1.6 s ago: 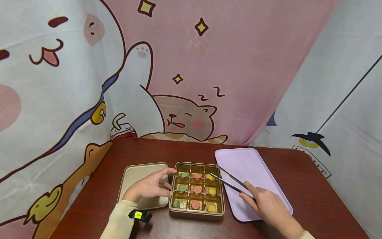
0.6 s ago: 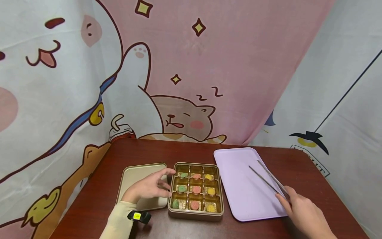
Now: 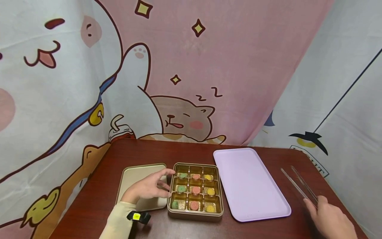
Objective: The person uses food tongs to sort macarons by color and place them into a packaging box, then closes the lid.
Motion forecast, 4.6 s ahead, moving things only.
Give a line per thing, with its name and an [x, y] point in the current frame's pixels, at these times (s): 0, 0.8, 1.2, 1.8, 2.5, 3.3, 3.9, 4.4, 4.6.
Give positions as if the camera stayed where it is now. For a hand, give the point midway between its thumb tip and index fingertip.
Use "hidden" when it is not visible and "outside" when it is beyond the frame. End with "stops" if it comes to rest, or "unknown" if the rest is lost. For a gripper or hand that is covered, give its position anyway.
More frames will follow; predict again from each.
metal food tongs: [306, 191] [310, 197] [310, 197] [312, 200] [314, 202] stops
left hand: [177, 184] [177, 185] [177, 184] [177, 184] [178, 184] [172, 183] [149, 183] [127, 191] [126, 192]
right hand: [319, 208] [325, 216] [324, 217] [324, 221] [325, 213] [261, 185] [217, 175] [189, 173] [184, 174]

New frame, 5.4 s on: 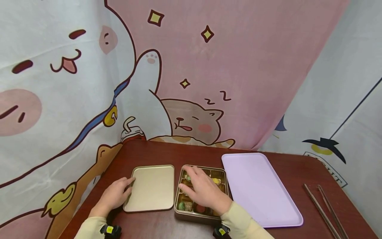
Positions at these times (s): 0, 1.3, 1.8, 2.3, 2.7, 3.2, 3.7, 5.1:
square gold tin lid: [151, 188] [150, 180] [157, 181] [182, 183] [204, 185] [207, 187] [206, 185] [204, 185]
left hand: [137, 185] [133, 174] [141, 173] [166, 173] [186, 174] [189, 176] [186, 176] [190, 172]
right hand: [184, 177] [180, 173] [185, 178] [211, 181] [232, 185] [236, 187] [238, 183] [229, 178]

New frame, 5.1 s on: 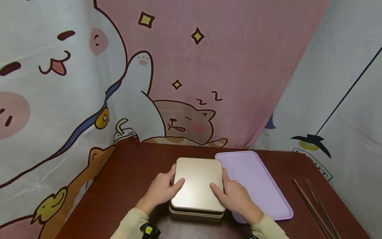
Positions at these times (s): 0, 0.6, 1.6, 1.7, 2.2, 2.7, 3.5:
left hand: [184, 172] [183, 176] [182, 177] [182, 176] [192, 172] [191, 173] unknown
right hand: [222, 176] [220, 181] [220, 183] [221, 181] [212, 175] [211, 176] unknown

